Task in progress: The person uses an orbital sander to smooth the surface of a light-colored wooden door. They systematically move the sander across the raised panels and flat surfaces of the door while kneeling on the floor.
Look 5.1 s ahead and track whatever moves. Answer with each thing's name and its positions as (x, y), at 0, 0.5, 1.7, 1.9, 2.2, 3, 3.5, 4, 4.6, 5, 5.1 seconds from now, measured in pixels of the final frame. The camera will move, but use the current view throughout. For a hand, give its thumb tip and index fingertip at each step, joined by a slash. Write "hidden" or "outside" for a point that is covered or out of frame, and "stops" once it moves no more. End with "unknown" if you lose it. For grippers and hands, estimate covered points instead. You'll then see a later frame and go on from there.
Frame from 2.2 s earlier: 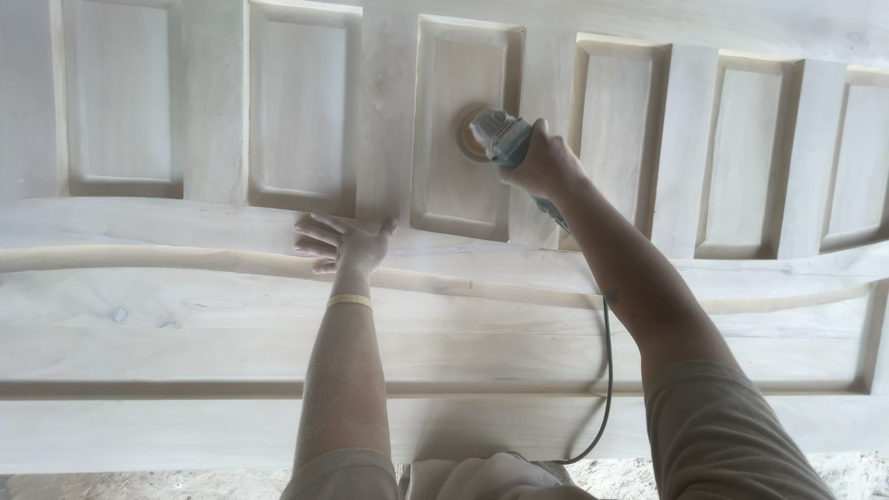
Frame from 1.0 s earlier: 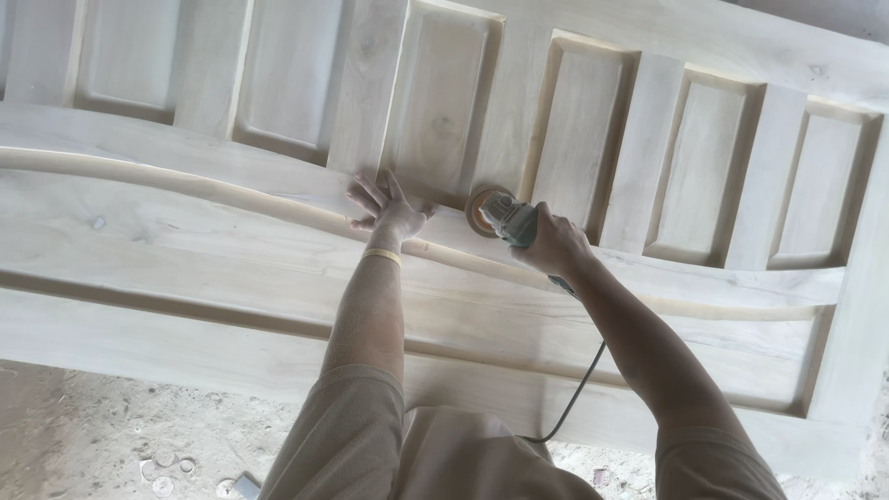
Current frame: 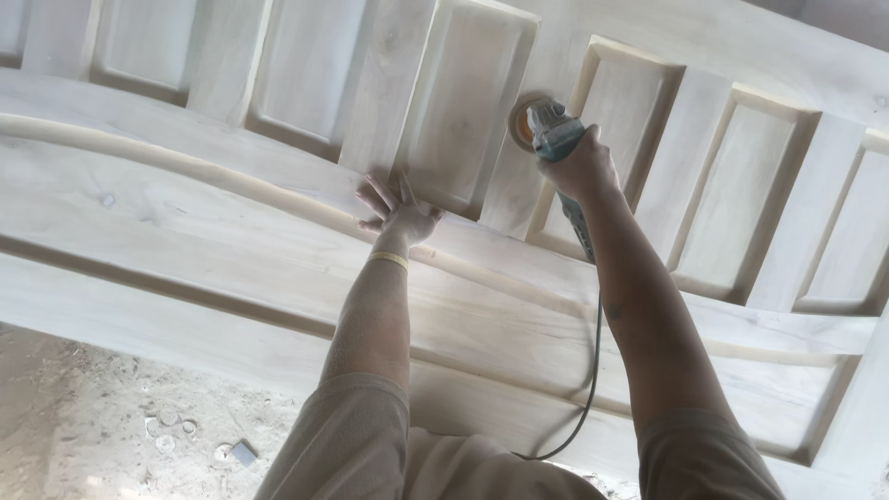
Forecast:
teal corded sander with orange disc: (556, 142) (525, 237) (534, 229) (538, 237) (570, 161) (605, 24) (538, 163) (549, 152) (614, 30) (578, 141) (567, 171)
left hand: (442, 209)/(397, 171) (444, 206)/(398, 166) (445, 208)/(396, 170) (454, 204)/(399, 164) (454, 201)/(398, 168) (425, 189)/(394, 168) stops
right hand: (542, 162)/(588, 134) (521, 264)/(549, 230) (528, 258)/(557, 224) (534, 261)/(562, 223) (560, 189)/(594, 163) (579, 56)/(634, 29) (535, 196)/(560, 159) (545, 185)/(573, 150) (593, 57)/(645, 35) (573, 175)/(605, 141) (563, 203)/(590, 170)

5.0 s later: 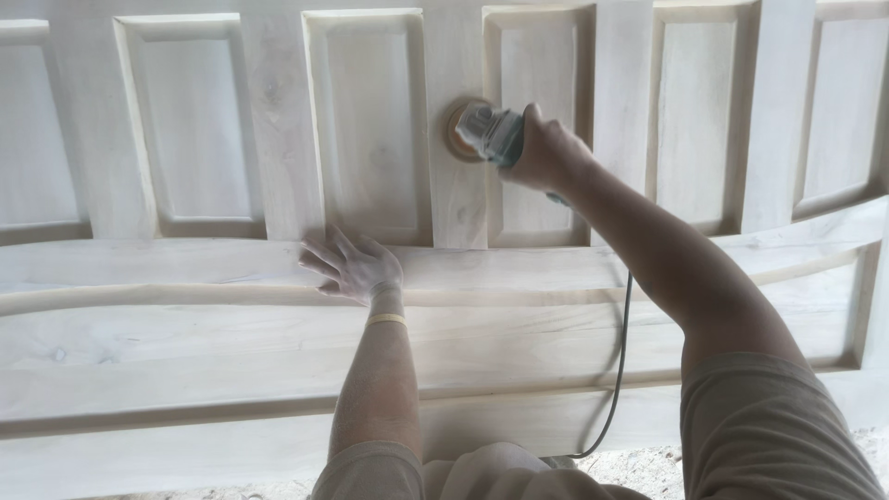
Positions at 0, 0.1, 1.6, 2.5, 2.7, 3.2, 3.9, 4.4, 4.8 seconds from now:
teal corded sander with orange disc: (500, 137) (500, 173) (470, 152) (479, 45) (485, 104) (539, 252) (588, 190) (562, 215) (572, 165)
left hand: (361, 236)/(329, 228) (360, 235)/(329, 226) (364, 242)/(330, 227) (365, 241)/(331, 227) (364, 240)/(330, 226) (417, 220)/(353, 219) (433, 223)/(398, 209) stops
right hand: (507, 176)/(529, 126) (507, 208)/(524, 163) (484, 189)/(495, 141) (471, 84)/(511, 34) (484, 143)/(514, 93) (538, 288)/(556, 239) (594, 225)/(604, 174) (572, 247)/(582, 198) (573, 196)/(592, 152)

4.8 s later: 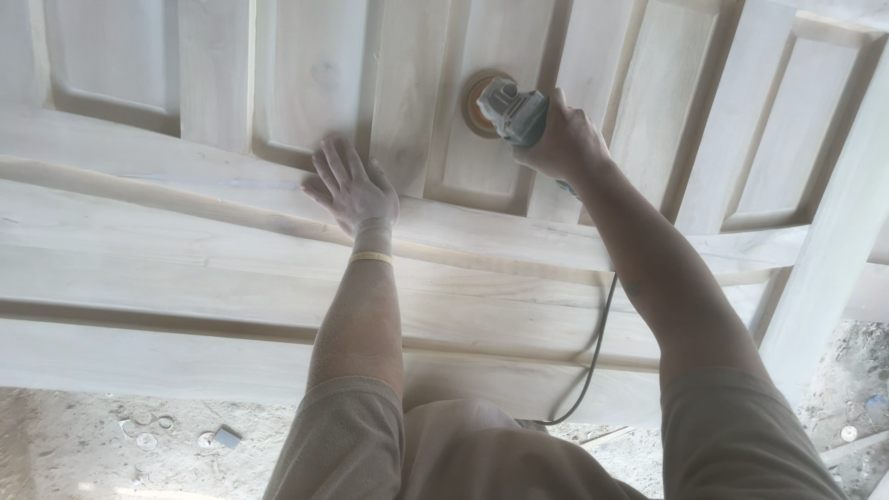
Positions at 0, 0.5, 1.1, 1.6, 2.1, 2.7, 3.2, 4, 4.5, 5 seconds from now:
teal corded sander with orange disc: (522, 118) (503, 154) (531, 133) (540, 139) (538, 152) (514, 181) (504, 110) outside (555, 37) (532, 147)
right hand: (517, 151)/(545, 109) (505, 187)/(526, 143) (526, 170)/(553, 135) (534, 179)/(562, 144) (536, 185)/(563, 153) (513, 212)/(537, 175) (499, 148)/(530, 104) (506, 34)/outside (540, 77)/(584, 38) (529, 183)/(555, 145)

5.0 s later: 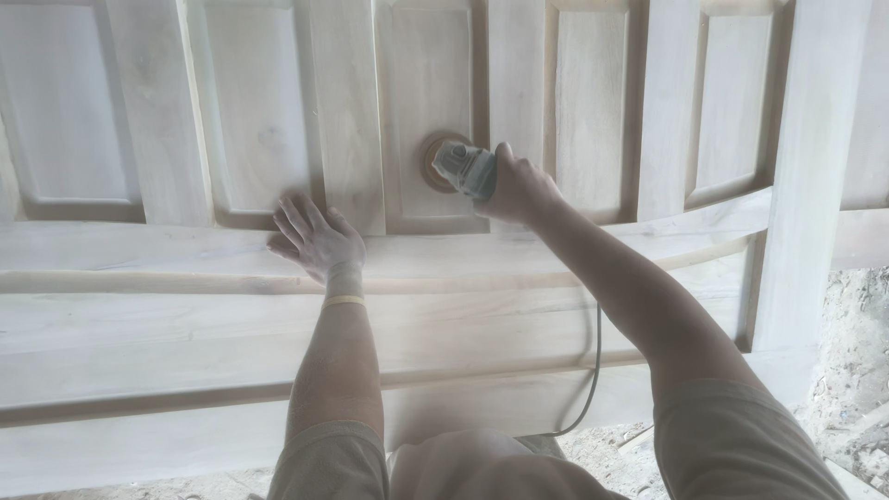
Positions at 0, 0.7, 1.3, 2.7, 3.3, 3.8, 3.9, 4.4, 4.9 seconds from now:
teal corded sander with orange disc: (476, 172) (462, 53) (472, 192) (447, 154) (469, 125) (482, 76) (482, 103) (490, 221) (565, 247)
left hand: (332, 212)/(298, 197) (332, 211)/(299, 196) (331, 209)/(297, 193) (331, 210)/(299, 196) (333, 211)/(299, 195) (333, 212)/(298, 196) (334, 210)/(299, 197) (352, 204)/(304, 190) (426, 214)/(346, 190)
right hand: (480, 206)/(498, 166) (455, 84)/(491, 47) (477, 218)/(493, 177) (454, 188)/(472, 140) (470, 164)/(491, 119) (477, 111)/(510, 66) (480, 144)/(507, 99) (483, 253)/(505, 216) (558, 278)/(585, 236)

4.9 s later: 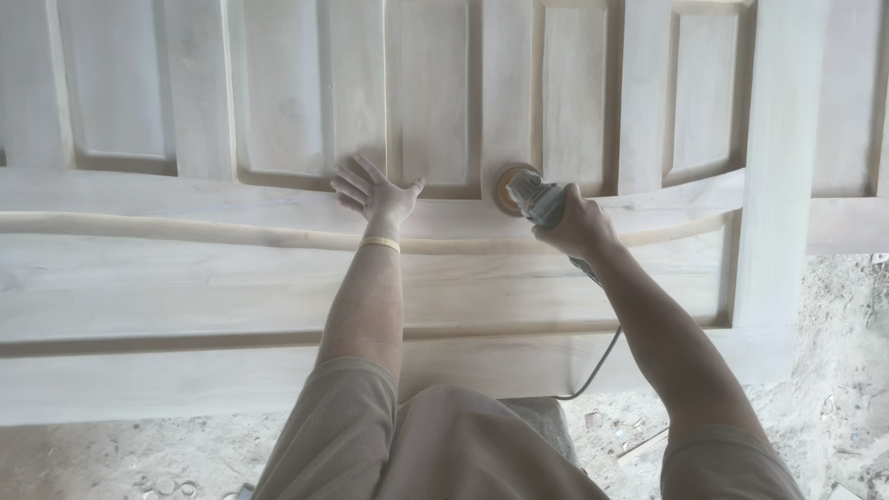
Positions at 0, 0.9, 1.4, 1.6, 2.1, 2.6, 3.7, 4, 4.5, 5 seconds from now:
teal corded sander with orange disc: (545, 204) (533, 95) (523, 197) (519, 138) (533, 98) (547, 155) outside (525, 81) (526, 160) outside
left hand: (422, 179)/(353, 154) (409, 176)/(354, 161) (422, 179)/(356, 157) (422, 181)/(356, 160) (423, 178)/(356, 157) (422, 180)/(356, 157) (406, 164)/(356, 157) stops
right hand: (537, 231)/(563, 195) (529, 123)/(552, 92) (531, 219)/(542, 185) (526, 170)/(537, 135) (533, 126)/(552, 92) (552, 183)/(568, 147) (519, 25)/outside (530, 111)/(544, 71) (537, 182)/(541, 150) (517, 25)/outside

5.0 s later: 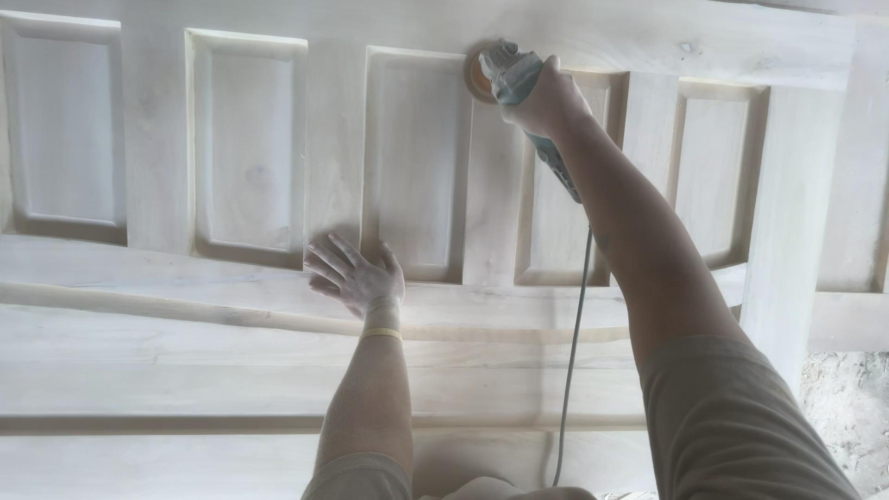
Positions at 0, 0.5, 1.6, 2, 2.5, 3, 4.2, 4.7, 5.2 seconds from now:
teal corded sander with orange disc: (520, 81) (540, 132) (525, 87) (529, 96) (506, 287) (512, 145) (514, 327) (725, 252) (594, 252)
left hand: (383, 244)/(328, 233) (383, 244)/(327, 233) (383, 243)/(328, 234) (380, 243)/(325, 233) (383, 245)/(327, 233) (380, 242)/(326, 232) (432, 264)/(383, 236) (484, 267)/(431, 246) (460, 267)/(428, 249)
right hand: (509, 112)/(549, 73) (531, 165)/(567, 121) (514, 121)/(554, 79) (515, 125)/(561, 84) (518, 310)/(527, 267) (505, 179)/(536, 135) (512, 355)/(531, 317) (726, 291)/(752, 244) (599, 290)/(611, 247)

